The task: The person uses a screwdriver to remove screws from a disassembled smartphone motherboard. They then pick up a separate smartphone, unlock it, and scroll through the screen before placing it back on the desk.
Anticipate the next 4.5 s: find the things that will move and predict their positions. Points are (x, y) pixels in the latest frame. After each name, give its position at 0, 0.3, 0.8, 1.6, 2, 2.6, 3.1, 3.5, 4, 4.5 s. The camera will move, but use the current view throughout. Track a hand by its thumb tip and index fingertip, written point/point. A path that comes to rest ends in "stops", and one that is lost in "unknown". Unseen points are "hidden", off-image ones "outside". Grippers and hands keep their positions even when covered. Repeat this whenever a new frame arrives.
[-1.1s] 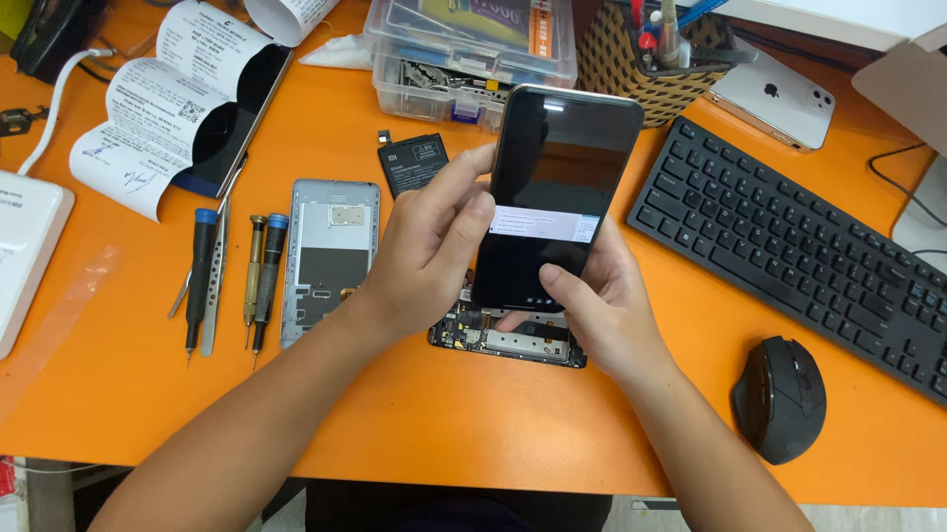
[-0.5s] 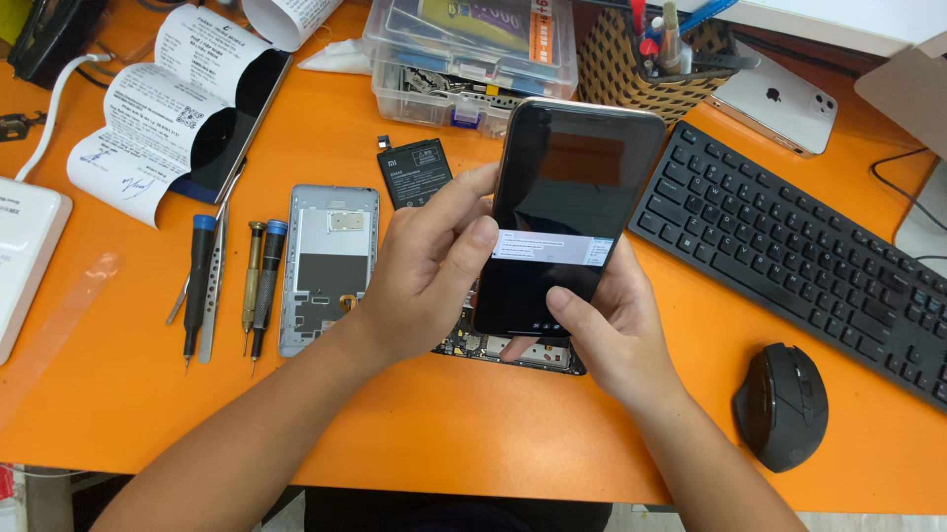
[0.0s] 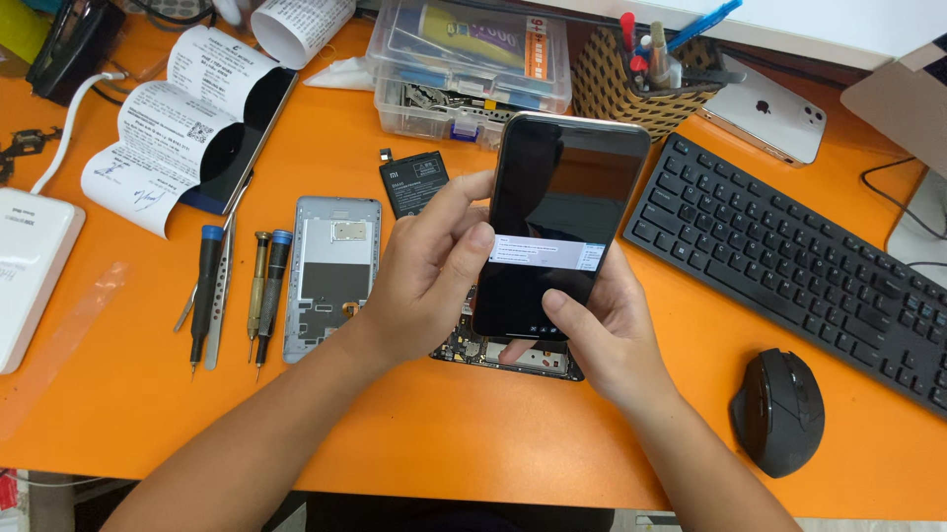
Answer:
black smartphone with lit screen: (556, 229) (557, 227) (556, 222) (530, 231) (483, 255) (449, 310) (458, 267) (466, 284) (532, 255) (451, 132)
left hand: (482, 229)/(518, 173) (477, 227)/(513, 177) (480, 229)/(513, 181) (552, 298)/(488, 155) (490, 305)/(406, 187) (505, 370)/(390, 239) (492, 351)/(367, 226) (501, 356)/(403, 239) (512, 313)/(468, 225) (490, 224)/(380, 76)
right hand: (546, 296)/(544, 231) (546, 296)/(545, 228) (550, 285)/(545, 221) (556, 276)/(531, 208) (538, 278)/(490, 221) (529, 373)/(452, 284) (519, 311)/(463, 242) (528, 350)/(484, 253) (490, 332)/(515, 232) (592, 264)/(574, 193)

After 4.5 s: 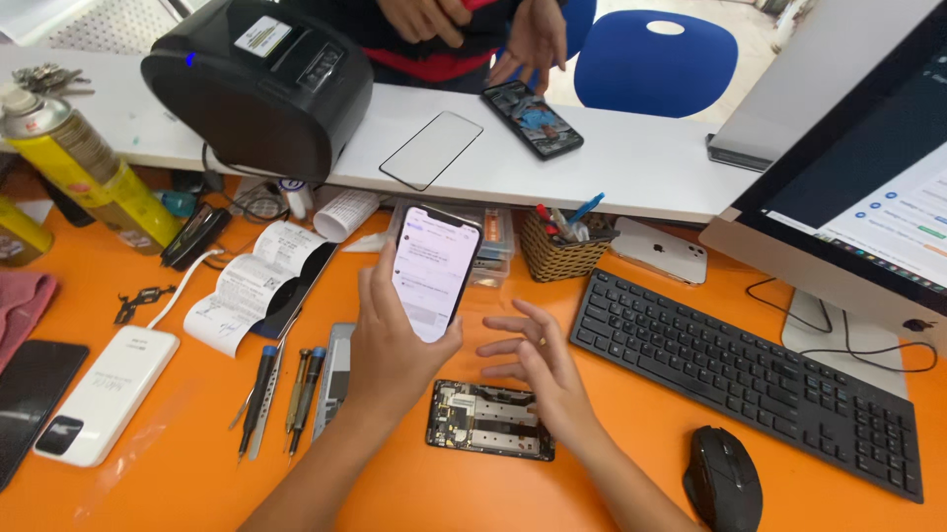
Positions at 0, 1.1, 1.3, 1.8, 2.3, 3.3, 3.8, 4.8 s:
black smartphone with lit screen: (432, 272) (282, 364) (166, 426) (166, 435) (175, 453) (190, 408) (191, 426) hidden
left hand: (458, 325)/(394, 246) (306, 422)/(244, 333) (200, 475)/(130, 399) (185, 486)/(113, 404) (190, 488)/(125, 426) (231, 401)/(170, 353) (258, 361)/(231, 319) (712, 397)/(721, 360)
right hand: (521, 343)/(510, 304) (491, 456)/(489, 389) (486, 454)/(483, 392) (481, 444)/(468, 382) (498, 445)/(484, 391) (499, 432)/(486, 383) (501, 444)/(490, 379) (716, 494)/(730, 455)

